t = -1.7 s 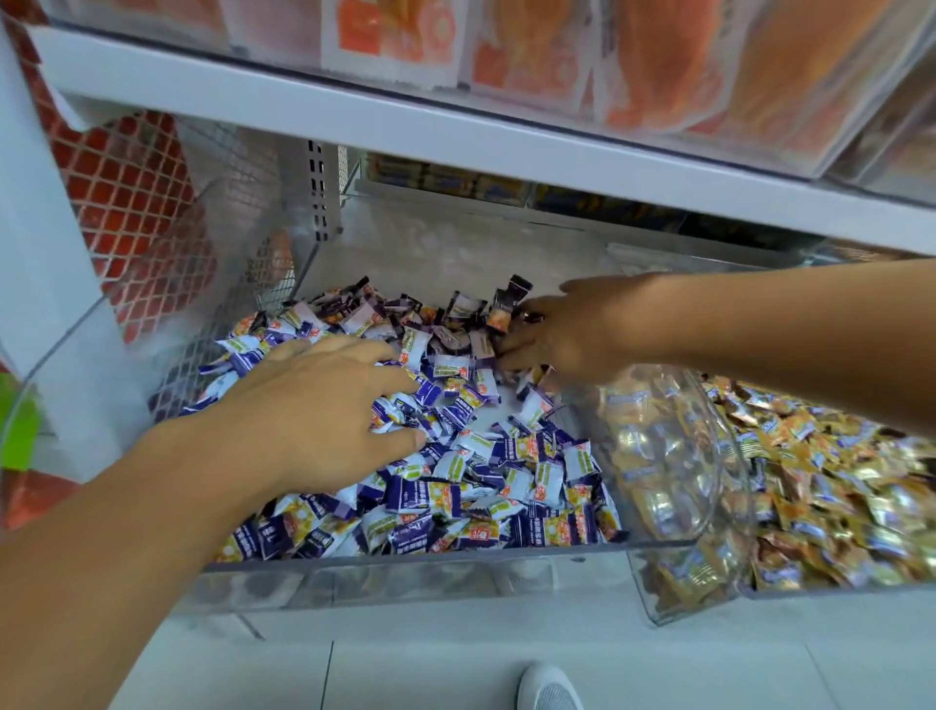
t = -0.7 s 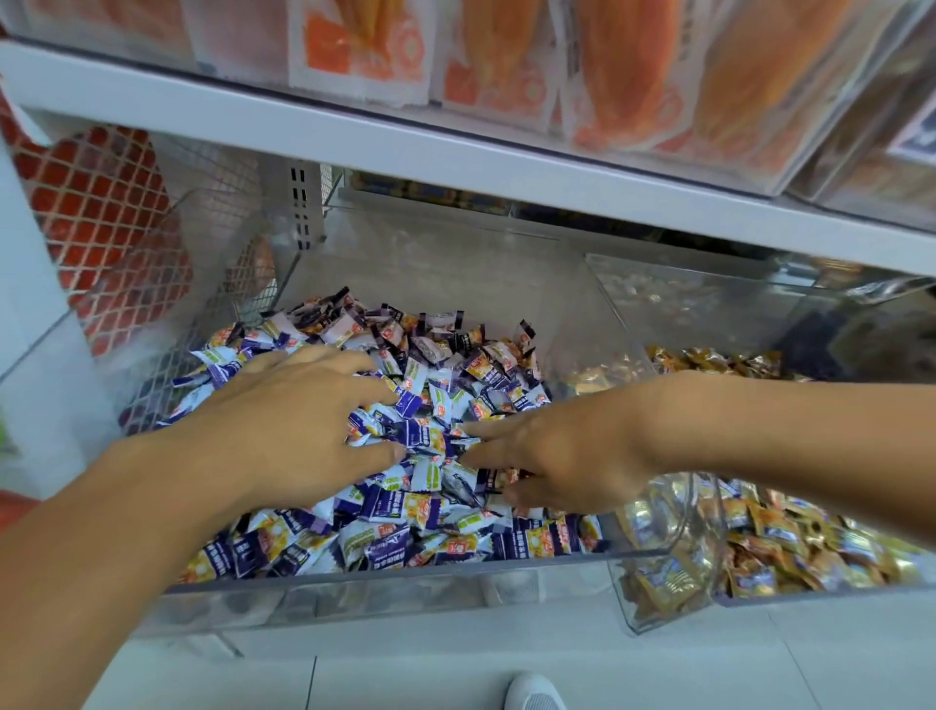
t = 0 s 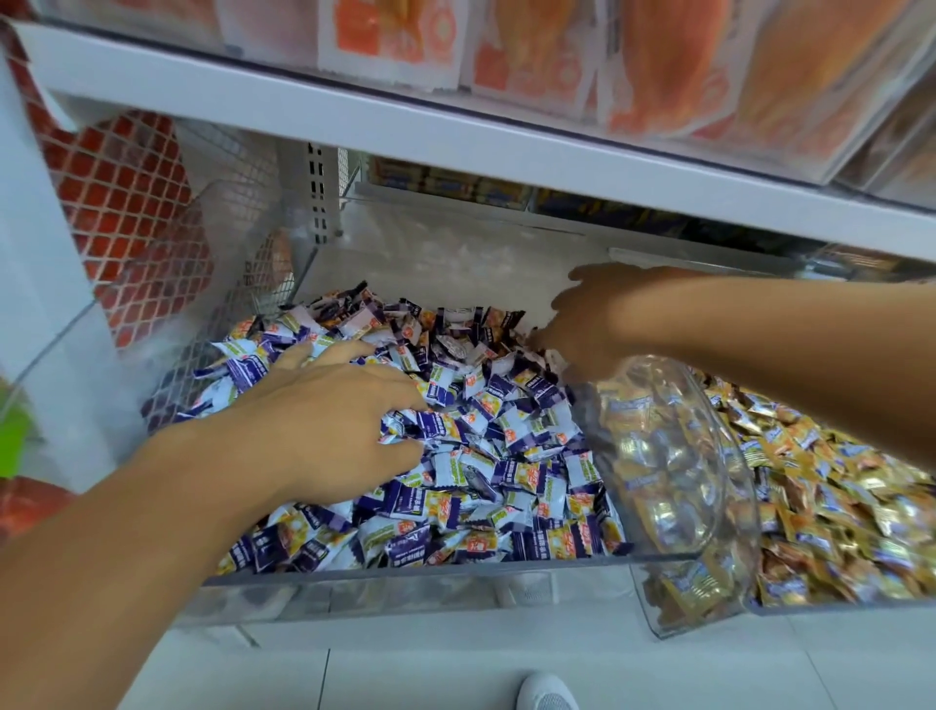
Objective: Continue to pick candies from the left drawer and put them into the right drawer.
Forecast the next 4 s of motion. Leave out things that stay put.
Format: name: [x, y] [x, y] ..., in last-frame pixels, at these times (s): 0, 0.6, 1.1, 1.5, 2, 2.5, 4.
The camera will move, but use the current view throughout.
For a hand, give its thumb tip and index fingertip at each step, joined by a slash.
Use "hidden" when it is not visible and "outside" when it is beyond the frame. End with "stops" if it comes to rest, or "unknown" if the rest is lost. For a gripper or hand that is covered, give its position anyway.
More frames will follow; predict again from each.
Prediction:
left hand: [434, 438]/[435, 394] [430, 438]/[432, 395] [428, 439]/[428, 399] [425, 439]/[428, 399] [465, 442]/[458, 383] [460, 443]/[460, 389] [425, 368]/[422, 366]
right hand: [573, 380]/[557, 344] [578, 419]/[507, 383] [533, 344]/[505, 307] [509, 348]/[511, 345] [557, 388]/[529, 363] [553, 407]/[547, 392] [521, 371]/[551, 365]

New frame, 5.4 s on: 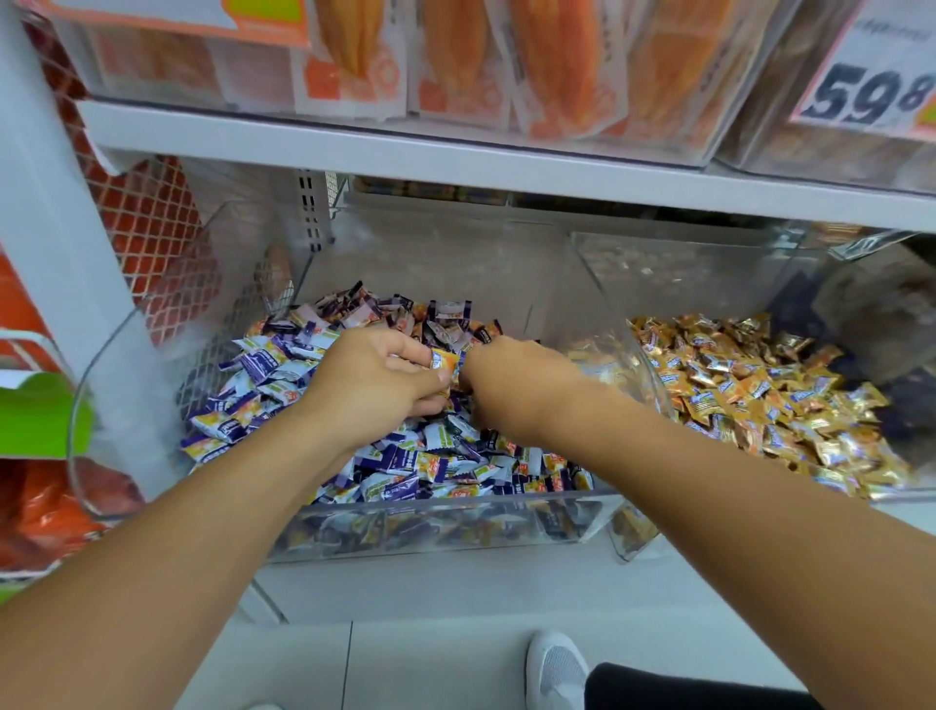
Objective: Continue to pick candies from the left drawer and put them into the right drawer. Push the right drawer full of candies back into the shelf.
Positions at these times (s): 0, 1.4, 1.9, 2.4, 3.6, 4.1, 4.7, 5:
clear plastic drawer of purple candies: [402, 388] [402, 388] [410, 425] [419, 472] [411, 464] stops
left hand: [448, 374]/[435, 362] [587, 463]/[531, 465] unknown
right hand: [483, 399]/[486, 390] [633, 366]/[639, 346] unknown

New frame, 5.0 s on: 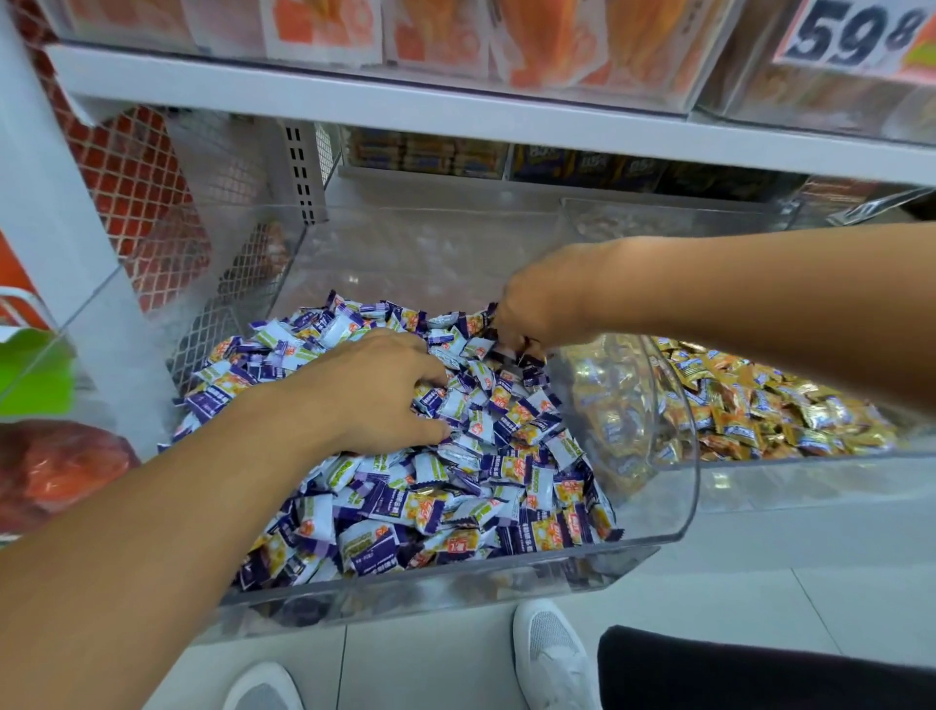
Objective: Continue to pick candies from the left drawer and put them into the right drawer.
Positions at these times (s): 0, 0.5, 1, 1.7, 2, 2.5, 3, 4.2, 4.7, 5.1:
gold-wrapped candy: hidden hidden hidden hidden hidden [452, 347] [434, 341] hidden [428, 300] [412, 289]
left hand: [454, 428]/[449, 375] [434, 411]/[443, 385] [434, 415]/[448, 403] [415, 400]/[421, 383] [410, 401]/[419, 382] [402, 400]/[410, 376] [396, 400]/[402, 378] [395, 403]/[403, 374] [395, 396]/[401, 369] [367, 332]/[330, 344]
right hand: [542, 328]/[534, 334] [559, 444]/[516, 446] [545, 302]/[546, 324] [555, 391]/[539, 387] [462, 344]/[420, 326] [491, 382]/[485, 376] [449, 372]/[443, 336] [443, 317]/[450, 321] [446, 299]/[465, 297] [386, 266]/[394, 284]

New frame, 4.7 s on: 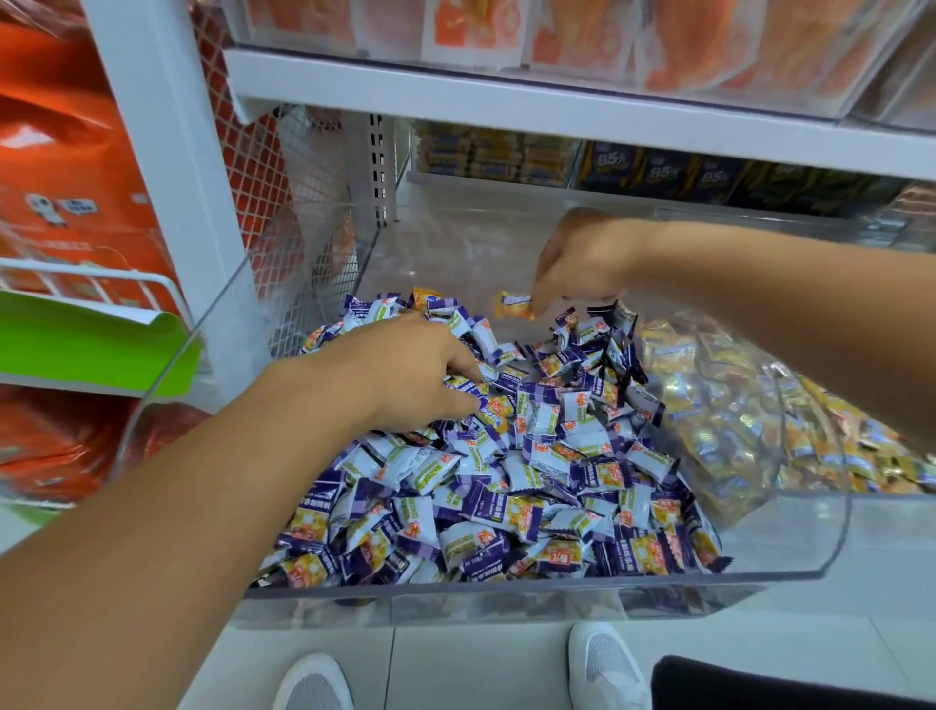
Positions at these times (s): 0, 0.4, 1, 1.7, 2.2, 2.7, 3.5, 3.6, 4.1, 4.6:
gold-wrapped candy: [513, 305] [503, 292] [485, 268] [869, 399] hidden hidden hidden hidden hidden hidden
gold-wrapped candy: hidden hidden hidden hidden hidden [491, 424] [538, 358] [545, 348] [588, 286] hidden
left hand: [484, 398]/[486, 372] [462, 333]/[426, 343] [464, 341]/[429, 333] [846, 374]/[743, 277] [549, 449]/[540, 385] [491, 435]/[478, 403] [464, 434]/[479, 368] [463, 424]/[481, 369] [545, 346]/[541, 325] [561, 371]/[594, 346]
right hand: [533, 304]/[551, 303] [477, 269]/[485, 287] [489, 261]/[517, 273] [889, 288]/[841, 339] [646, 394]/[603, 405] [577, 420]/[519, 397] [475, 427]/[513, 406] [485, 421]/[507, 406] [597, 304]/[604, 321] [854, 340]/[823, 316]

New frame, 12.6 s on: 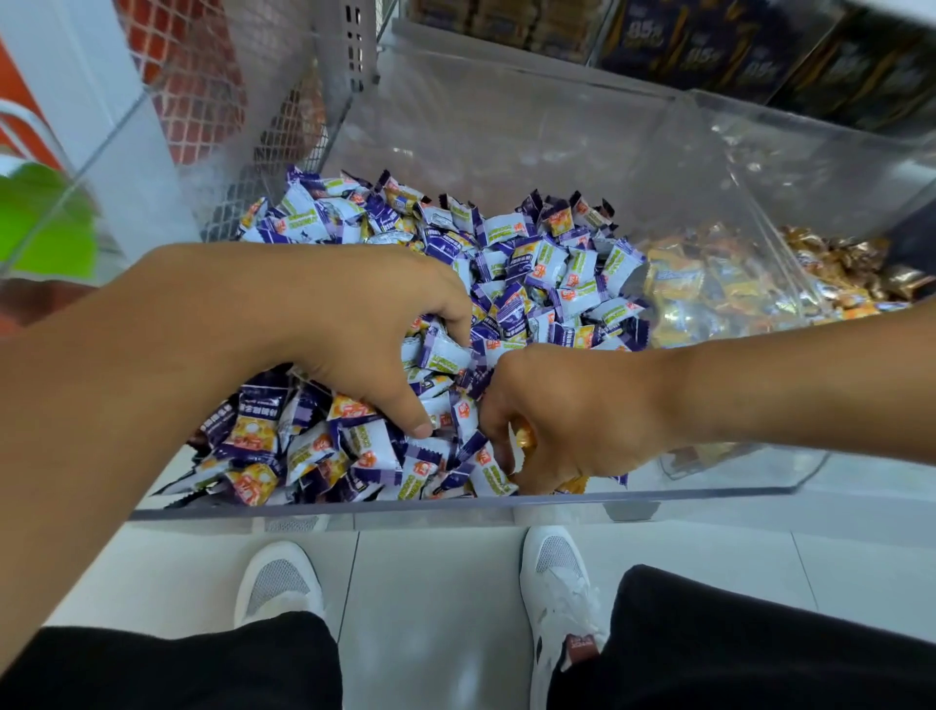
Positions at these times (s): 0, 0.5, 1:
handful of gold-wrapped candies: [538, 451] [605, 293] [895, 226]
right hand: [501, 488]/[502, 454] [558, 307]/[602, 315] [863, 220]/[909, 233]

